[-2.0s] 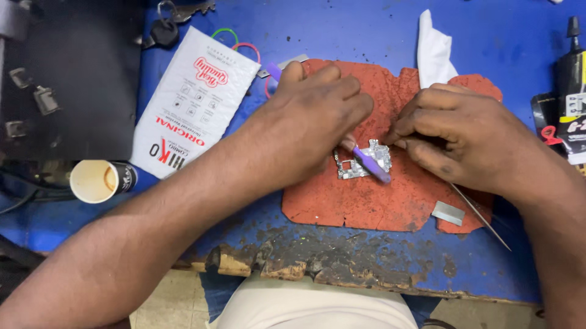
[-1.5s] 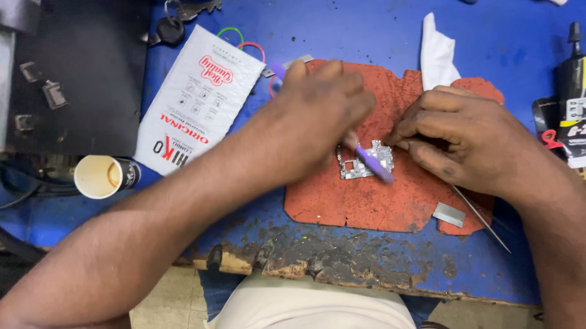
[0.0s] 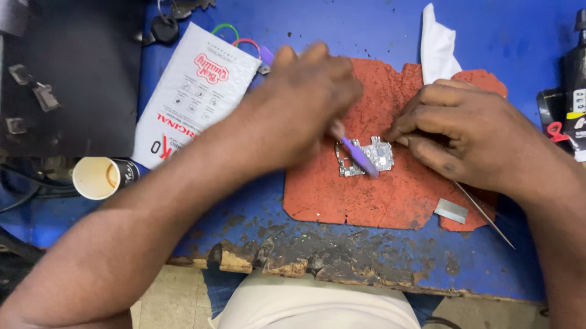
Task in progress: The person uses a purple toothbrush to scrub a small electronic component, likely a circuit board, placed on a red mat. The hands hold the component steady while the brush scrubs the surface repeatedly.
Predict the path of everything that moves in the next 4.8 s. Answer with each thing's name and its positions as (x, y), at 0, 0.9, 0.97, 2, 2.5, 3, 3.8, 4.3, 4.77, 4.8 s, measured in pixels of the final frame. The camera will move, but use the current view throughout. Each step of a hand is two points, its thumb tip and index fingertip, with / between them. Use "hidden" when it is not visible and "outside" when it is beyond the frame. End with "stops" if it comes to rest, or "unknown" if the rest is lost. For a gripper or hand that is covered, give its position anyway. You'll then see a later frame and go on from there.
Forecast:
purple toothbrush: (349, 145) (353, 151) (349, 136) (360, 144) (359, 149) (361, 151) (359, 140) (360, 146) (362, 153) (362, 156)
left hand: (336, 128)/(342, 117) (334, 126)/(345, 111) (337, 118)/(340, 108) (343, 131)/(350, 113) (349, 125)/(348, 108) (345, 125)/(349, 108) (344, 122)/(344, 108) (347, 119)/(348, 102) (341, 131)/(344, 114) (341, 128)/(345, 113)

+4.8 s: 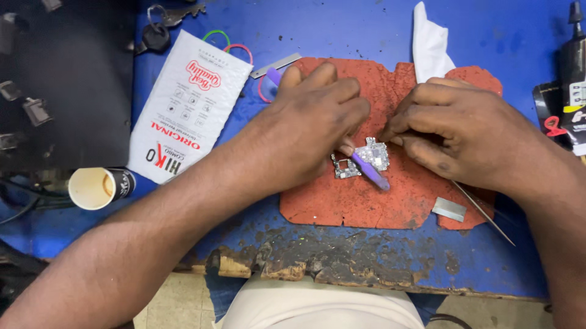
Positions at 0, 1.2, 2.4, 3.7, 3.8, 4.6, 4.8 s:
purple toothbrush: (358, 159) (345, 133) (344, 137) (356, 152) (347, 136) (355, 147) (350, 136)
left hand: (337, 132)/(339, 117) (332, 120)/(337, 106) (328, 121)/(328, 110) (329, 129)/(340, 112) (330, 121)/(337, 106) (334, 123)/(344, 104) (332, 124)/(338, 106)

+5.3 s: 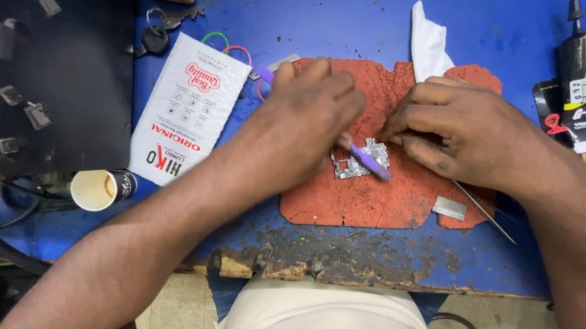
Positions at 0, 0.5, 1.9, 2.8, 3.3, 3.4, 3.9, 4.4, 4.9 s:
purple toothbrush: (358, 153) (348, 137) (346, 149) (346, 137) (358, 151) (349, 133) (359, 153) (351, 136) (353, 142)
left hand: (337, 131)/(342, 113) (328, 122)/(338, 105) (327, 132)/(336, 118) (332, 123)/(340, 109) (336, 130)/(343, 112) (334, 122)/(342, 102) (338, 130)/(340, 113) (337, 119)/(341, 105) (334, 127)/(339, 111)

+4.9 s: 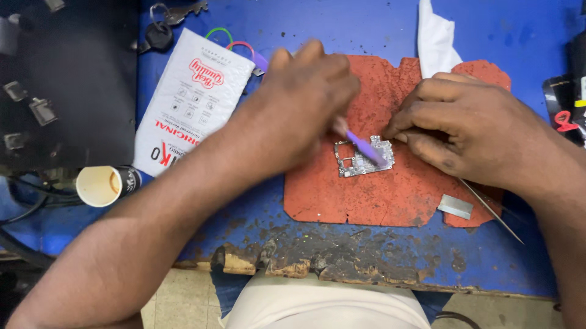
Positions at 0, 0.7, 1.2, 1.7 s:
purple toothbrush: (354, 140) (343, 131) (348, 140) (353, 157)
left hand: (336, 124)/(341, 108) (328, 115)/(332, 103) (323, 123)/(334, 104) (326, 130)/(338, 115)

